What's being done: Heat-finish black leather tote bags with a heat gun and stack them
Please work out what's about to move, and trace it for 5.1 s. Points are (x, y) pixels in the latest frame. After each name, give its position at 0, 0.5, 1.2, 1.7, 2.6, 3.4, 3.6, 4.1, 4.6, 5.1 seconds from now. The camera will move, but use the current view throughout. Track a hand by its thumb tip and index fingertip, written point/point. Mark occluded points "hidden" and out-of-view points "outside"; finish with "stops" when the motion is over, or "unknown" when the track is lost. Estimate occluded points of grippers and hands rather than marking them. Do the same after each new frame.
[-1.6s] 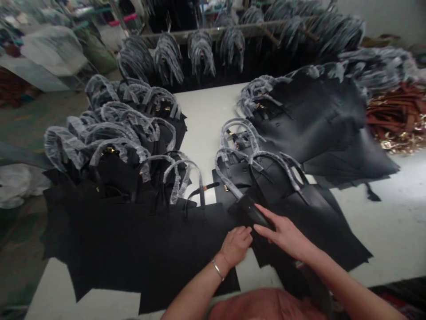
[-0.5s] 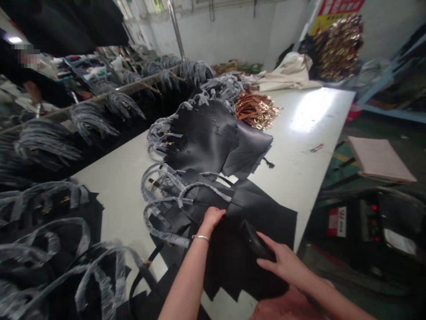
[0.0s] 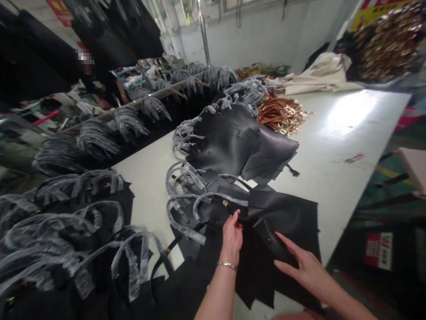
black heat gun nozzle with hose: (274, 243) (258, 231) (252, 224) (267, 229) (261, 250) (324, 226) (327, 222) (327, 211) (323, 212) (322, 206)
black leather tote panel with wrapped handle: (256, 253) (254, 255) (251, 255) (255, 253) (252, 253) (258, 247) (257, 242) (258, 235) (262, 233) (262, 236)
left hand: (237, 211)/(237, 212) (231, 214)/(235, 213) (239, 223)/(240, 216) (237, 238)/(244, 239) (247, 249)/(235, 227) (287, 203)/(291, 204) (292, 199)/(293, 201) (296, 200)/(295, 204) (279, 203)/(281, 198) (280, 206)/(281, 199)
right hand: (278, 259)/(274, 232) (264, 248)/(261, 223) (255, 239)/(250, 219) (270, 241)/(267, 220) (261, 257)/(255, 241) (323, 230)/(324, 224) (329, 227)/(328, 223) (328, 214)/(327, 211) (326, 215)/(320, 212) (317, 207)/(311, 210)

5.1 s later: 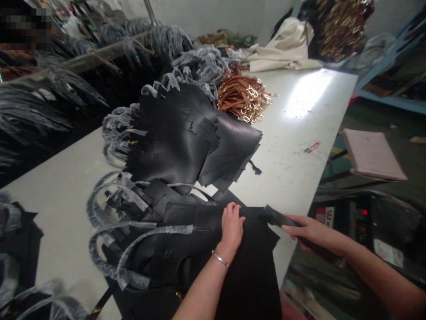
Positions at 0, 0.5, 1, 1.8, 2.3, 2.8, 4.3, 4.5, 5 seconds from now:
black heat gun nozzle with hose: (282, 220) (278, 218) (288, 214) (344, 230) (286, 254) (230, 281) (232, 280) (231, 253) (224, 247)
black leather tote panel with wrapped handle: (220, 265) (219, 267) (217, 268) (271, 284) (245, 263) (239, 264) (241, 272) (240, 267) (238, 265)
right hand: (277, 225)/(272, 223) (277, 222)/(271, 212) (289, 222)/(287, 207) (339, 249)/(336, 219) (287, 278)/(282, 241) (232, 299)/(229, 267) (233, 301)/(231, 265) (229, 264)/(228, 244) (221, 256)/(221, 240)

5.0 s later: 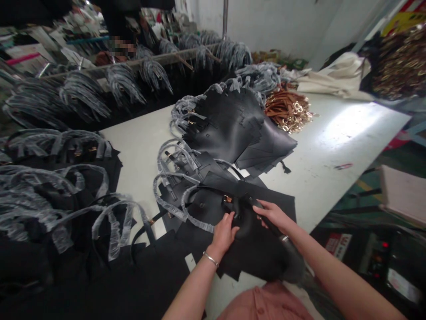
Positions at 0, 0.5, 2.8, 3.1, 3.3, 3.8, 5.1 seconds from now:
black heat gun nozzle with hose: (256, 205) (305, 213) hidden (239, 226) (236, 222) (225, 218) (215, 234)
black leather tote panel with wrapped handle: (253, 236) (258, 233) (149, 319) outside outside outside outside
black leather tote panel with wrapped handle: hidden hidden (191, 257) (191, 257) (191, 257) (205, 250) (205, 261)
left hand: (238, 228)/(236, 213) (234, 229)/(232, 216) (114, 269)/(112, 266) unknown
right hand: (255, 208)/(253, 202) (301, 212)/(303, 217) unknown

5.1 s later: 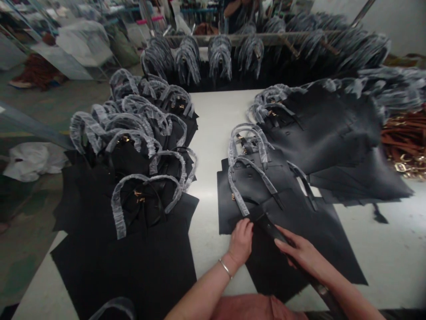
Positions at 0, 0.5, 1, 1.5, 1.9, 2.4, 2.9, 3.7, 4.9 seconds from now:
black heat gun nozzle with hose: (272, 230) (261, 228) (255, 222) (247, 240) (242, 235) (248, 212) (308, 206) (349, 217) (374, 266)
black leather tote panel with wrapped handle: (283, 252) (275, 247) (270, 246) (273, 250) (271, 249) (271, 245) (287, 234) (297, 239) (309, 247)
left hand: (252, 234)/(256, 225) (246, 228)/(243, 209) (246, 228)/(242, 208) (261, 270)/(267, 265) (262, 268)/(267, 263) (259, 268)/(265, 264) (286, 237)/(286, 219) (285, 237)/(286, 219) (280, 233)/(287, 220)
right hand: (276, 238)/(273, 227) (262, 232)/(260, 223) (257, 226)/(256, 217) (247, 245)/(246, 231) (239, 237)/(240, 227) (250, 219)/(250, 205) (301, 197)/(298, 197) (346, 214)/(338, 212) (373, 267)/(364, 261)

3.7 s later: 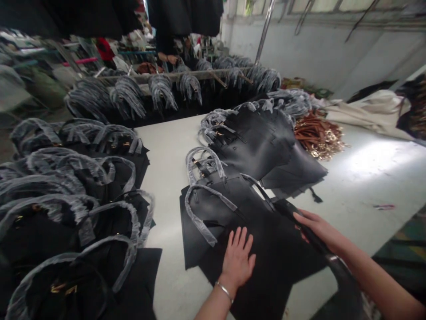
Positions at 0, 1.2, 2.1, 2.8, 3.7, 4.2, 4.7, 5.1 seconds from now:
black heat gun nozzle with hose: (294, 214) (326, 251) (353, 280) (348, 283) (303, 239) (300, 232) stops
black leather tote panel with wrapped handle: (256, 265) (255, 268) (248, 262) (250, 267) (253, 273) (257, 270) stops
left hand: (257, 256)/(253, 235) (252, 252)/(254, 235) (303, 262)/(301, 265) (298, 264)/(299, 273) (283, 267)/(284, 254) (274, 228)/(276, 218) (269, 227)/(271, 224) (269, 226)/(271, 222)
right hand: (291, 214)/(288, 212) (325, 254)/(320, 249) (363, 291)/(352, 277) (358, 295)/(346, 280) (304, 239)/(297, 233) (300, 232)/(294, 228) (298, 233)/(292, 227) (301, 232)/(296, 226)

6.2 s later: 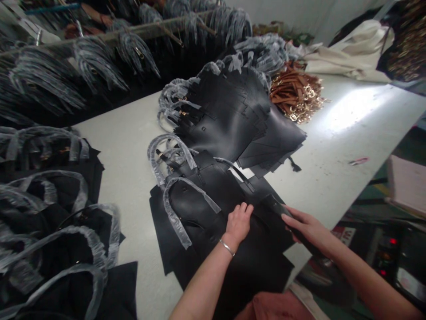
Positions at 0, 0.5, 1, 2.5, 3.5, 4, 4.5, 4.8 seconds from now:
black heat gun nozzle with hose: (281, 212) (284, 203) (251, 197) (249, 243) (215, 278) (207, 272) (224, 280) (212, 286)
black leather tote panel with wrapped handle: (238, 260) (239, 260) (239, 256) (224, 276) (228, 298) (223, 262) (216, 286) (216, 313)
left hand: (247, 215)/(252, 211) (252, 217)/(257, 209) (255, 227)/(260, 215) (189, 221)/(195, 218) (195, 258)/(199, 262) (200, 261)/(201, 258) (195, 280)/(194, 287) (186, 290)/(186, 298)
right hand: (282, 217)/(278, 208) (285, 209)/(283, 199) (252, 201)/(249, 196) (251, 253)/(248, 233) (219, 289)/(217, 261) (215, 287)/(209, 260) (226, 302)/(220, 263) (216, 309)/(218, 266)

